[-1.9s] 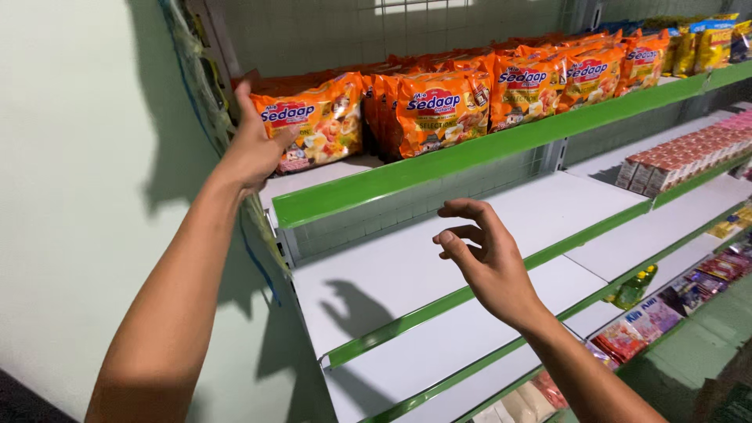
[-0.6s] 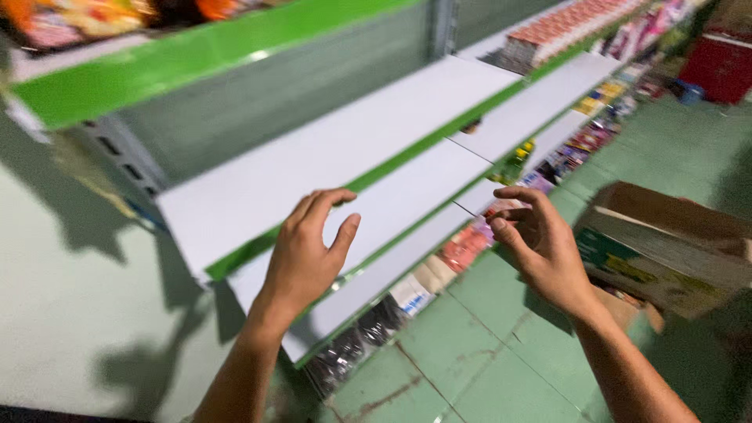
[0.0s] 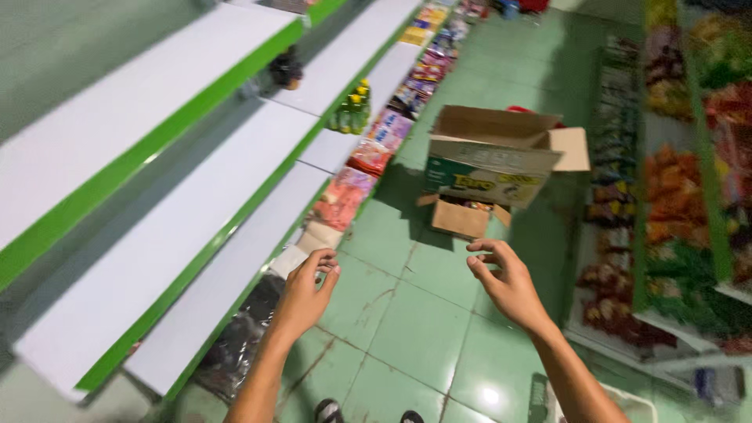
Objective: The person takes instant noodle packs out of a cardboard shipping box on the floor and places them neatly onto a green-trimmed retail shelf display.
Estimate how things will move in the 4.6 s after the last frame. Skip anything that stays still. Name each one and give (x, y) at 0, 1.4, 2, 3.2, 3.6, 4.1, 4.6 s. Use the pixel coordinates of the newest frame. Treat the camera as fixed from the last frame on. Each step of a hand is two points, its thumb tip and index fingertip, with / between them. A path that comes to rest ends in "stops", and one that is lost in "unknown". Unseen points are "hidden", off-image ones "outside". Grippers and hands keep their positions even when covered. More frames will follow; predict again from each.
orange Sedaap noodle pack: hidden (473, 143) (473, 143) (467, 171) (472, 181) (478, 138) (509, 98)
left hand: (338, 270)/(333, 254) (483, 142)/(481, 140) (480, 128)/(476, 129) (463, 166)/(458, 170) (466, 168)/(461, 174) (472, 130)/(474, 139) (488, 96)/(486, 104)
right hand: (471, 261)/(471, 250) (563, 185)/(568, 186) (555, 156)/(557, 160) (482, 173)/(480, 175) (472, 183)/(470, 185) (485, 127)/(482, 131) (522, 85)/(524, 92)

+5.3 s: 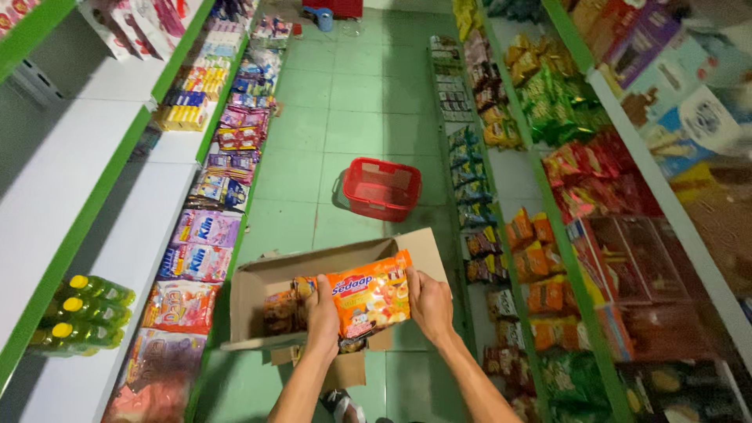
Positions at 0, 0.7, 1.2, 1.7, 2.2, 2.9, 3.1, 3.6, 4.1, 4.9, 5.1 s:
orange Sedaap noodle pack: (368, 298) (356, 359) (324, 405) outside outside outside outside outside outside hidden hidden
left hand: (321, 280)/(344, 288) (302, 338)/(328, 339) (267, 388)/(278, 383) (237, 412)/(269, 412) outside outside outside outside outside unknown
right hand: (412, 272)/(414, 287) (397, 342)/(399, 311) (361, 408)/(351, 408) outside outside outside outside outside outside unknown

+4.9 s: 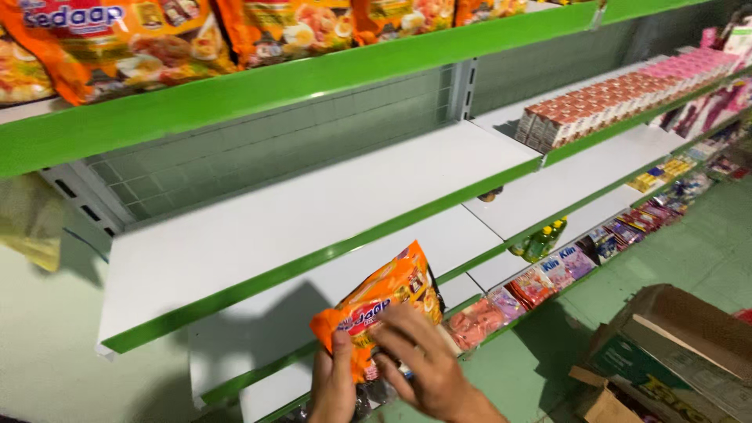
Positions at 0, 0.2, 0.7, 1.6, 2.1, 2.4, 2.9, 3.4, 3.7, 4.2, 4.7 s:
orange Sedaap noodle pack: (382, 308) (345, 296) (263, 239) (27, 57) (49, 63) (49, 63) hidden hidden hidden hidden hidden
left hand: (338, 332)/(353, 316) (291, 306)/(315, 308) (198, 266)/(204, 246) outside outside outside outside/(395, 408) outside outside/(631, 410) (709, 403)/(703, 386) outside
right hand: (375, 362)/(375, 331) (360, 335)/(368, 277) (287, 284)/(289, 228) (185, 302)/(202, 249) (212, 338)/(237, 287) (290, 378)/(321, 326) outside outside outside outside outside

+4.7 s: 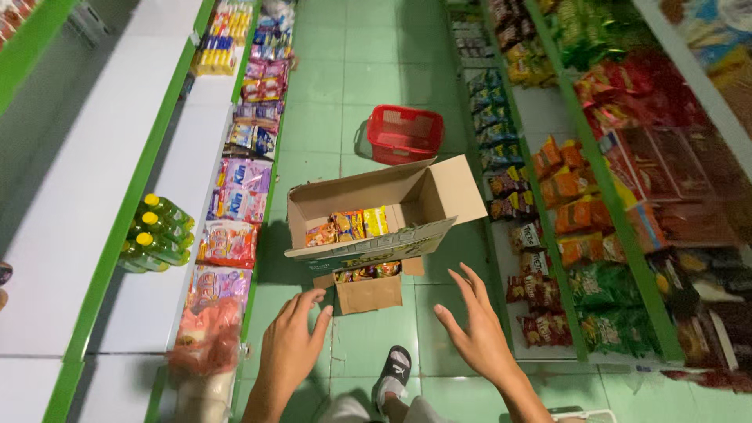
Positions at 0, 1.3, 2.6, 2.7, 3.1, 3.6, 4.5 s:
orange Sedaap noodle pack: (321, 234) (321, 234) (322, 197) (323, 189) (353, 190) (379, 208) (362, 255)
left hand: (328, 309)/(320, 292) (326, 214)/(319, 215) (295, 183)/(303, 189) (293, 182)/(303, 186) (340, 171)/(331, 170) (330, 191)/(347, 202) (296, 233)/(310, 236)
right hand: (437, 308)/(451, 269) (346, 216)/(348, 215) (331, 204)/(315, 159) (333, 190)/(323, 143) (374, 151)/(371, 167) (409, 165)/(410, 176) (409, 213)/(404, 216)

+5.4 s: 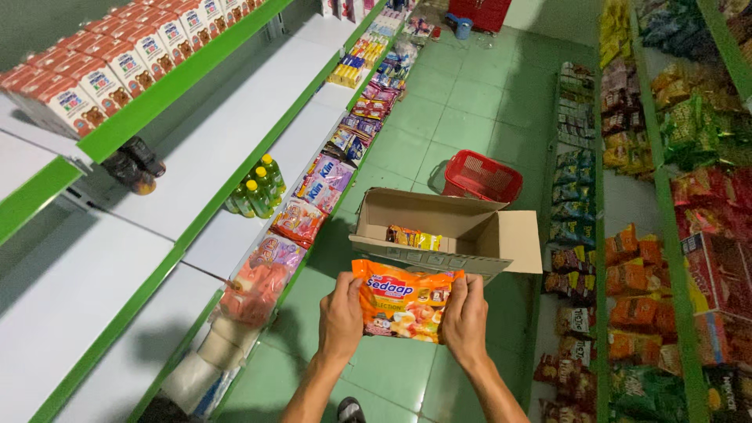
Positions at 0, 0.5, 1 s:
orange Sedaap noodle pack: (404, 303) (429, 341) (399, 384)
left hand: (357, 279)/(356, 280) (381, 320)/(392, 322) (365, 359)/(376, 359)
right hand: (459, 277)/(455, 282) (478, 300)/(477, 310) (394, 414)/(401, 358)

